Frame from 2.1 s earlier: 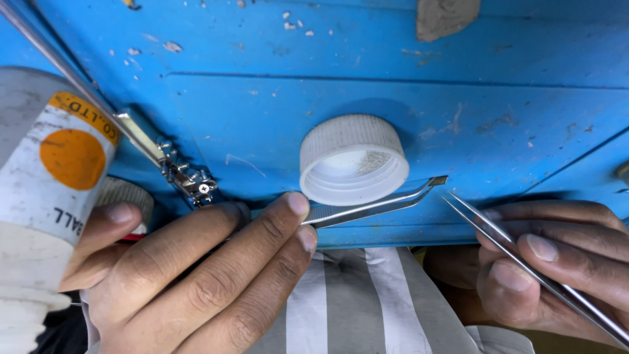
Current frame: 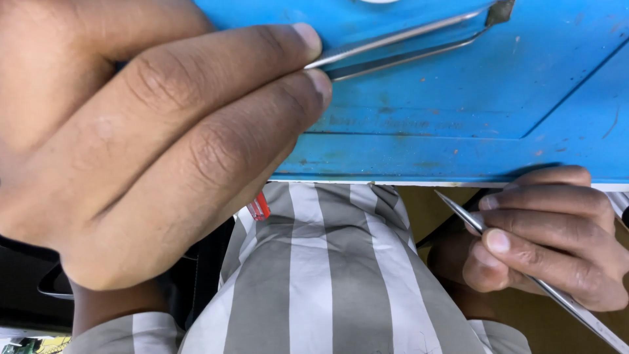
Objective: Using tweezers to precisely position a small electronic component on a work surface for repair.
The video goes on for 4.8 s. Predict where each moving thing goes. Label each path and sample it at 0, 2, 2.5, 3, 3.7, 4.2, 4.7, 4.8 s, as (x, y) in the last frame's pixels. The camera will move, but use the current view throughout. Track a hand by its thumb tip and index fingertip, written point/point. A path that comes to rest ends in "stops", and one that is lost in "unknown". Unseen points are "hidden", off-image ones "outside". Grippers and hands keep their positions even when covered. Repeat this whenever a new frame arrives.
straight metal tweezers: (536, 278) (514, 251) (521, 258) (559, 270) (605, 216) (597, 178) (575, 169) (574, 167)
curved-tip metal tweezers: hidden hidden hidden hidden (306, 65) (313, 67) (313, 79) (313, 83)
right hand: (483, 260)/(492, 236) (463, 223)/(471, 204) (468, 229)/(476, 210) (502, 250)/(516, 228) (545, 197)/(574, 168) (536, 168)/(575, 132) (522, 170)/(555, 131) (518, 169)/(551, 128)

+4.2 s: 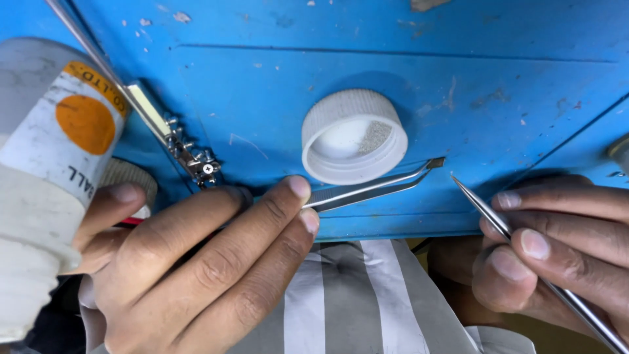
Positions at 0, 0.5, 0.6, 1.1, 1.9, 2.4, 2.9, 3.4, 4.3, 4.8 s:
straight metal tweezers: (545, 274) (531, 258) (530, 256) (526, 252) stops
left hand: (271, 230)/(306, 220) (273, 214)/(294, 209) (265, 216)/(293, 212) (259, 230)/(294, 218) (255, 221)/(288, 215) (254, 228)/(290, 218) (246, 224)/(287, 218) (235, 228)/(285, 216) (240, 225)/(287, 215) (237, 219)/(288, 213)
right hand: (500, 253)/(528, 236) (490, 248)/(515, 225) (488, 246)/(512, 222) (488, 245)/(514, 220) (484, 245)/(515, 217) (485, 247)/(513, 217) (487, 243)/(512, 216) (486, 250)/(511, 218) (490, 242)/(514, 220) (489, 243)/(513, 216)

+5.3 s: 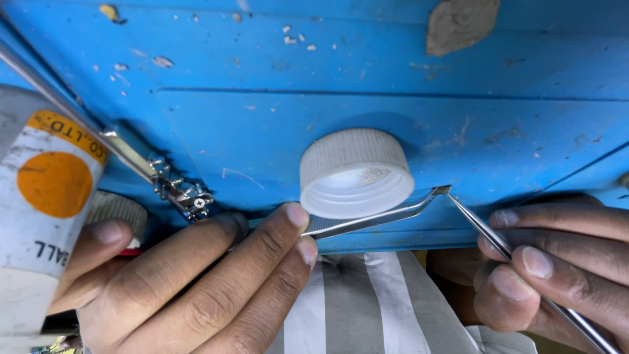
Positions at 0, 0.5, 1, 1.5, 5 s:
straight metal tweezers: (540, 286) (539, 286) (541, 284) (541, 285) (478, 318)
right hand: (500, 272)/(529, 250) (497, 271)/(528, 250) (499, 273)/(530, 251) (501, 273)/(531, 251) (445, 292)/(456, 289)

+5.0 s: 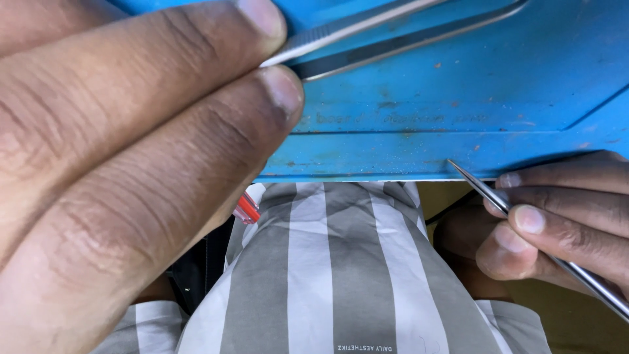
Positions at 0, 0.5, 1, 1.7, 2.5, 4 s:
straight metal tweezers: (550, 250) (557, 254) (609, 290) outside outside outside
curved-tip metal tweezers: hidden hidden hidden (249, 56) (280, 67) (269, 50)
right hand: (497, 223)/(518, 211) (501, 229)/(524, 215) (528, 254)/(560, 231) outside (566, 152)/outside (576, 149)/outside

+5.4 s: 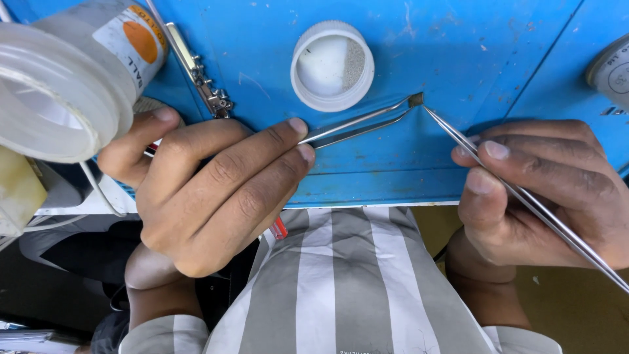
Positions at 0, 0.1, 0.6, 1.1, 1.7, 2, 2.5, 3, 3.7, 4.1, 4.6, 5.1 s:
straight metal tweezers: (528, 202) (528, 199) (525, 193) (525, 190) (518, 187) (515, 187) (517, 189) (514, 187) (512, 186) (513, 185) (513, 186) (516, 189)
curved-tip metal tweezers: (307, 143) (307, 141) (306, 135) (306, 130) (305, 125) (303, 126) (304, 125) stops
left hand: (293, 146)/(303, 147) (293, 144)/(303, 146) (286, 145)/(304, 141) (289, 142)/(302, 139) (287, 137)/(300, 137) (289, 138)/(295, 139) (296, 136)/(296, 140) (287, 136)/(295, 136) (283, 136)/(296, 131) stops
right hand: (481, 169)/(494, 149) (482, 168)/(495, 149) (478, 168)/(497, 147) (481, 165)/(497, 143) (472, 167)/(497, 151) (471, 167)/(496, 152) (469, 164)/(495, 153) (468, 170)/(495, 152) (466, 170)/(490, 150) (469, 170)/(495, 150) (467, 169)/(494, 148) (473, 172)/(498, 150)

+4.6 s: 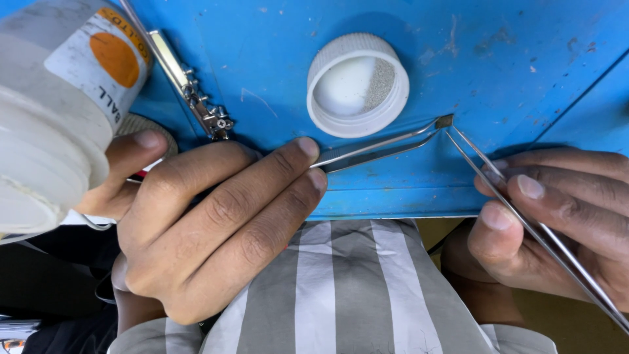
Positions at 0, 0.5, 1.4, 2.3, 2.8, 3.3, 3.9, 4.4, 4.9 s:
straight metal tweezers: (542, 233) (544, 236) (557, 338) outside outside outside outside outside outside
curved-tip metal tweezers: (317, 165) (317, 166) (318, 195) (345, 275) outside outside outside outside outside
left hand: (302, 188)/(310, 174) (301, 192)/(311, 174) (308, 212)/(307, 194) (332, 277)/(330, 276) outside outside outside outside outside
right hand: (490, 207)/(522, 189) (496, 211)/(526, 191) outside/(537, 330) outside outside outside outside outside (506, 346)/(566, 345)

